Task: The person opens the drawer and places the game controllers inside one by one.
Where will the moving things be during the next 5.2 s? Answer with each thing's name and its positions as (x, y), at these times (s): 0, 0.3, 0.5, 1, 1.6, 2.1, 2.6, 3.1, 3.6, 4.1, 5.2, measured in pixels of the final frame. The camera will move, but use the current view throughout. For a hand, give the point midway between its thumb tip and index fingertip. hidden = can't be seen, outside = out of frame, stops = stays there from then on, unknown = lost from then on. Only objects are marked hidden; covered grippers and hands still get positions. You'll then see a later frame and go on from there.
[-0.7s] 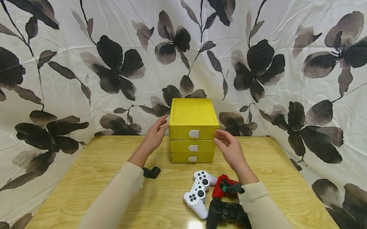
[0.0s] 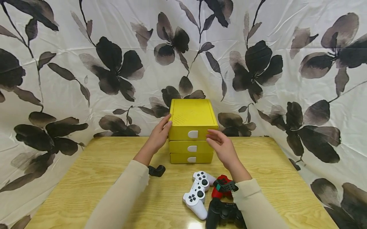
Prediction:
yellow drawer with white pull tab: (193, 133) (193, 133) (193, 133) (193, 133) (193, 133) (192, 133) (193, 133) (193, 134) (193, 137) (194, 138) (194, 141)
right hand: (201, 135) (198, 135) (196, 135) (193, 133) (191, 133) (191, 132) (191, 132) (191, 134) (192, 136) (192, 140) (193, 147)

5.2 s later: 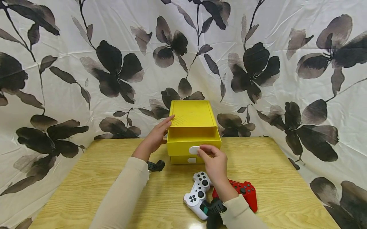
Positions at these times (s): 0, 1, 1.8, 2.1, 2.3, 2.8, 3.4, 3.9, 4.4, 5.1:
red game controller: (243, 191) (243, 191) (243, 191) (243, 191) (243, 191) (243, 191) (243, 191) (243, 191) (233, 190) (232, 190)
right hand: (193, 147) (194, 153) (202, 158) (207, 160) (210, 163) (212, 169) (218, 173) (221, 180) (223, 187) (225, 188)

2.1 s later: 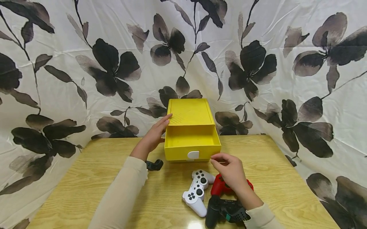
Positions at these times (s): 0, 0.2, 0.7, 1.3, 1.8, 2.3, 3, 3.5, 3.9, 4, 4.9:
red game controller: (224, 185) (224, 185) (224, 185) (224, 185) (224, 185) (230, 187) (230, 187) (231, 186) (233, 180) (234, 178) (244, 165)
right hand: (205, 158) (208, 161) (210, 167) (216, 171) (219, 178) (221, 184) (223, 185) (224, 184) (226, 178) (227, 176) (235, 164)

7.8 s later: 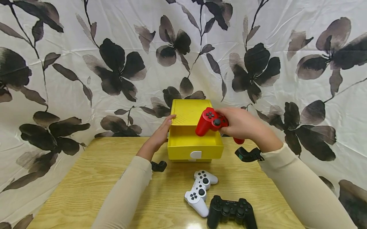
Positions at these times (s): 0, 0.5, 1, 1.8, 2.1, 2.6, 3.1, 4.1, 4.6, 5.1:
red game controller: (220, 123) (209, 121) (201, 123) (197, 128) (197, 130) (196, 134) (195, 136) stops
right hand: (210, 122) (201, 120) (194, 121) (188, 128) (189, 131) (188, 135) (188, 136) (187, 140) (186, 139) (189, 135)

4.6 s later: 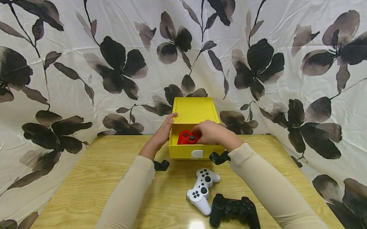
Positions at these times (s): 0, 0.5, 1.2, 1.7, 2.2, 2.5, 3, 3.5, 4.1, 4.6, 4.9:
right hand: (188, 138) (191, 134) (195, 133) (198, 142) (198, 148) (198, 150) (197, 150) (195, 150) (195, 149) (195, 144) (195, 141)

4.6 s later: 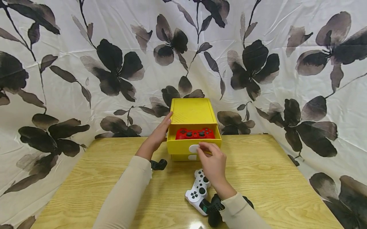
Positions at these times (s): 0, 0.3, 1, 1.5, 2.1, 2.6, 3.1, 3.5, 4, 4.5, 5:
yellow drawer with white pull tab: (194, 142) (194, 140) (194, 137) (194, 134) (193, 132) stops
right hand: (192, 145) (192, 142) (191, 137) (191, 133) (191, 131) (191, 129) (191, 129) (192, 131) (192, 137) (190, 141) (190, 143)

